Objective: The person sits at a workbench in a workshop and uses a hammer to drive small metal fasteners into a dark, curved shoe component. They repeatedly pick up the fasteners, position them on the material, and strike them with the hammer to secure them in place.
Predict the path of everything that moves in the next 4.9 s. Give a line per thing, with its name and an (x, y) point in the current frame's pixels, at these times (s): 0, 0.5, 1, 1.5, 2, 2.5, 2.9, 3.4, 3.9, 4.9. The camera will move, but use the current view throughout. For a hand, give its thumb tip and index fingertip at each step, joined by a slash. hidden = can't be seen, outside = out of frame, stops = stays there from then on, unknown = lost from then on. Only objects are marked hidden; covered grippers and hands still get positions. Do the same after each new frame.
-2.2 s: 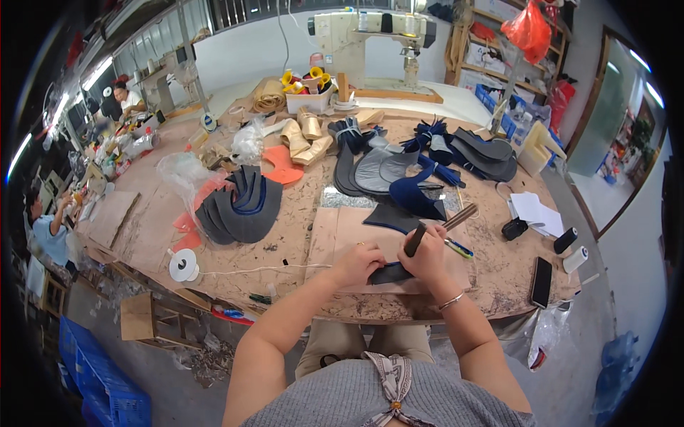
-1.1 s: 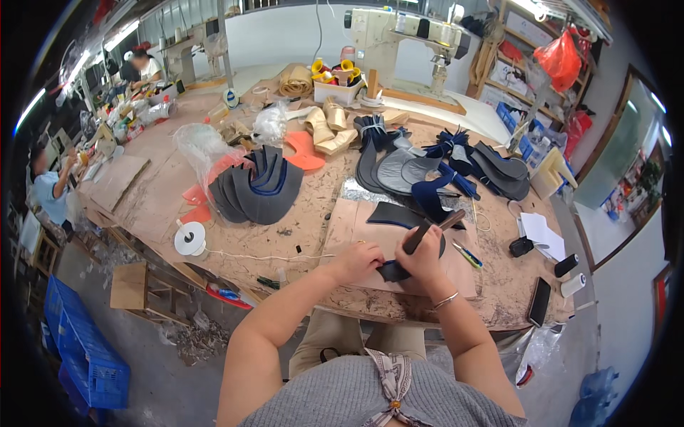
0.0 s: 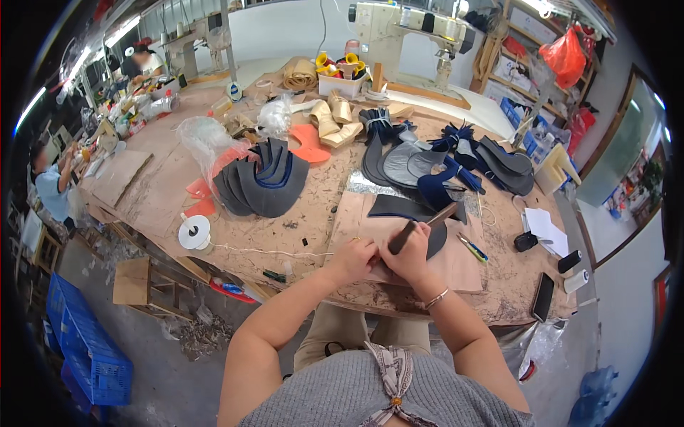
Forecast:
wooden-handled hammer: (423, 227) (424, 217) (466, 249) (455, 243) (455, 243) (455, 243) (455, 243) (455, 243) (474, 262) (475, 260)
curved gray and navy shoe upper: (434, 233) (433, 226) (420, 227) (422, 229) (422, 229) (421, 227) (422, 228) (416, 228) (414, 210) (275, 177)
yellow and blue thread snips: (473, 249) (473, 249) (473, 249) (467, 244) (437, 258) (393, 276) (381, 269) (431, 240) hidden hidden
thin white reinforcing tape: (275, 252) (274, 253) (312, 249) (300, 250) (287, 246) (288, 244) (288, 246) (312, 266) stops
left hand: (374, 259)/(374, 257) (370, 261)/(367, 259) (366, 263)/(366, 261) (367, 261)/(365, 259) (371, 267)/(368, 265) (369, 269)/(366, 266) (368, 272)/(365, 268) (375, 270)/(373, 260) (405, 228)/(405, 225) (284, 190)/(268, 173)
right hand: (389, 237)/(397, 239) (386, 234)/(393, 236) (413, 252)/(430, 247) (474, 250)/(482, 246) (481, 257)/(483, 251) (398, 277)/(402, 268) (386, 274)/(392, 271) (424, 246)/(430, 239) (474, 261)/(477, 253) (475, 259)/(480, 255)

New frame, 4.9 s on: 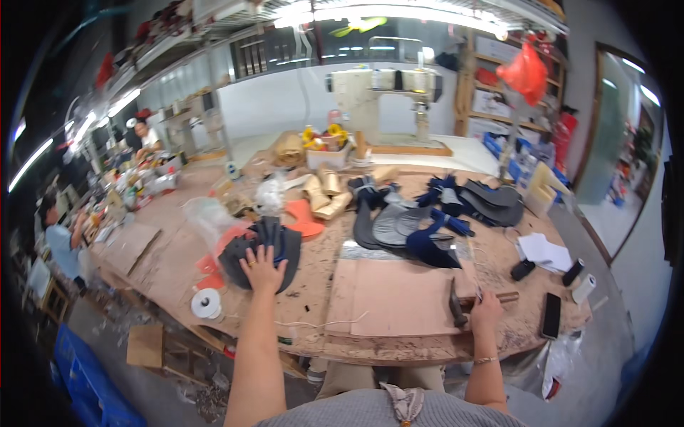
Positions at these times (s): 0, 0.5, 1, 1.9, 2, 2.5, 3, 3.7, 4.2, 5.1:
wooden-handled hammer: (477, 301) (487, 282) (487, 283) (492, 282) (492, 282) (492, 282) (491, 281) (494, 286) (482, 297) (478, 284)
curved gray and navy shoe upper: (278, 251) (282, 268) stops
curved navy and gray shoe upper: (424, 246) (424, 246) (461, 235) (375, 286) (372, 291) (376, 297) (370, 293) (367, 295) stops
thin white reinforcing tape: (299, 323) (299, 323) (299, 323) (299, 323) (299, 323) (277, 323) (305, 318) (303, 315) (336, 308) (339, 306)
left hand: (289, 261)/(273, 246) (331, 256)/(325, 239) (435, 226)/(440, 218) (384, 324)/(375, 299) (372, 331)/(364, 309) (353, 330)/(351, 326) (402, 317)/(399, 315) (401, 312)/(399, 311) (400, 318)/(400, 315) (414, 315)/(411, 312)
right hand: (478, 300)/(483, 295) (487, 272)/(490, 271) (489, 272)/(489, 274) (404, 311)/(406, 293) (399, 321)/(400, 304) (402, 324)/(404, 308) (458, 288)/(466, 277) (476, 278)/(483, 278) (452, 300)/(452, 302) (444, 286)/(444, 289)

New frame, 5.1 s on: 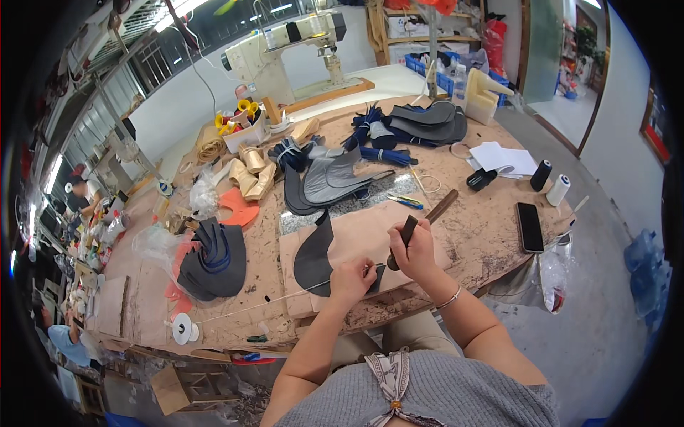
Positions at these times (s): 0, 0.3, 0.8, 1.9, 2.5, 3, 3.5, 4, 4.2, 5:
wooden-handled hammer: (423, 222) (412, 224) (417, 228) (439, 225) (424, 226) (424, 220) (413, 223) (421, 216) (432, 210) (418, 217)
curved navy and gray shoe upper: (315, 268) (315, 267) (305, 260) (324, 272) (325, 274) (326, 273) (327, 273) (339, 272) (337, 270) (345, 273)
thin white reinforcing tape: (273, 301) (269, 301) (259, 306) (277, 304) (274, 303) (272, 305) (267, 310) (275, 315) (271, 319) (277, 318)
left hand: (375, 268)/(371, 267) (366, 270)/(368, 267) (344, 275)/(349, 268) (383, 274)/(386, 270) (378, 274)/(384, 271) (379, 272)/(382, 270) (374, 279)/(374, 276) (380, 269)/(380, 267) stops
right hand: (389, 233)/(391, 235) (376, 235)/(382, 237) (379, 238)/(384, 239) (404, 233)/(408, 235) (391, 237)/(395, 239) (393, 235)/(398, 237) (390, 235)/(393, 237) (386, 228)/(394, 231) (392, 222)/(398, 224) (386, 229)/(394, 233)

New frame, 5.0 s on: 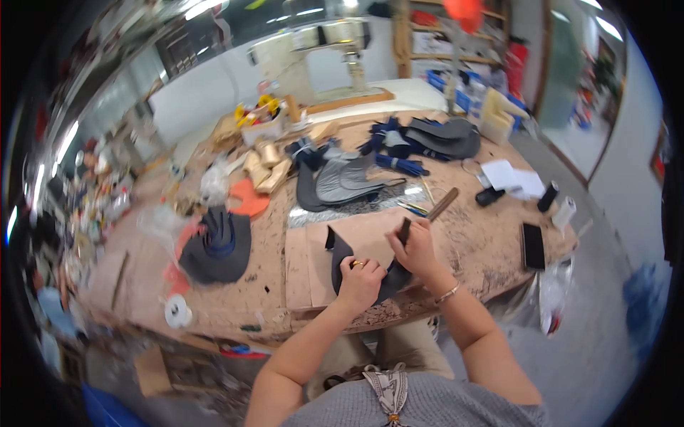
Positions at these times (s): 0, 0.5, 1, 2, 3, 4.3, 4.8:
wooden-handled hammer: (424, 222) (426, 228) (424, 227) (422, 237) (427, 237) (428, 225) (419, 226)
curved navy and gray shoe upper: (346, 273) (351, 280) (347, 279) (366, 289) (369, 293) (386, 288) (385, 291)
thin white reinforcing tape: (274, 310) (275, 310) (271, 316) (272, 318) (290, 287) (273, 296) (272, 296)
left hand: (379, 277)/(383, 275) (384, 277)/(382, 276) (381, 280)/(381, 278) (354, 314)/(350, 311) (302, 275)/(295, 266) (379, 275)/(382, 272) (379, 271)/(378, 270)

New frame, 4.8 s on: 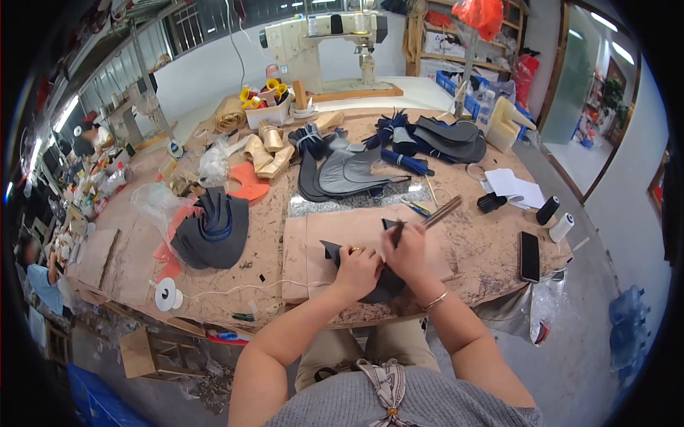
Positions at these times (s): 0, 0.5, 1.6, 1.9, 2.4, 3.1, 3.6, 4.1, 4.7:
curved navy and gray shoe upper: (383, 287) (381, 283) (392, 274) (392, 273) (378, 273) (379, 275) (381, 275) (383, 275) (394, 272)
left hand: (378, 267)/(377, 266) (368, 268)/(372, 268) (379, 268)/(379, 267) (378, 267)/(379, 266) (340, 292)/(337, 289) (360, 259)/(359, 254) (359, 270)/(367, 268) (361, 271)/(368, 269) (377, 273)/(380, 270)

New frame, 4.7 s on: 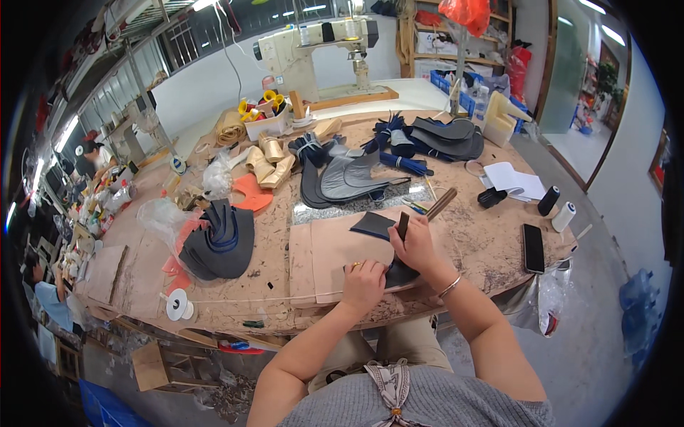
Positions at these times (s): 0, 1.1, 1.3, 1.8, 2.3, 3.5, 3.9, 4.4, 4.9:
wooden-handled hammer: (422, 220) (422, 231) (420, 231) (425, 227) (426, 225) (424, 219) (412, 231) stops
curved navy and gray shoe upper: (399, 272) (389, 277) (388, 278) (390, 277) (391, 274) (393, 267) (385, 274) stops
thin white reinforcing tape: (276, 298) (255, 293) (263, 289) (270, 286) (270, 294) (265, 293) (261, 295) (258, 290) (266, 285)
left hand: (382, 275)/(385, 271) (326, 269)/(322, 267) (344, 258)/(341, 255) (366, 275)/(373, 273) (379, 273)/(380, 271) (374, 272)/(376, 270) (346, 285)/(342, 276) (334, 269)/(330, 268) (366, 274)/(370, 273)
right hand: (390, 230)/(395, 233) (385, 240)/(392, 241) (384, 239)/(390, 242) (390, 231)/(397, 234) (389, 236)/(395, 240) (392, 233)/(398, 239) (380, 239)/(385, 241) stops

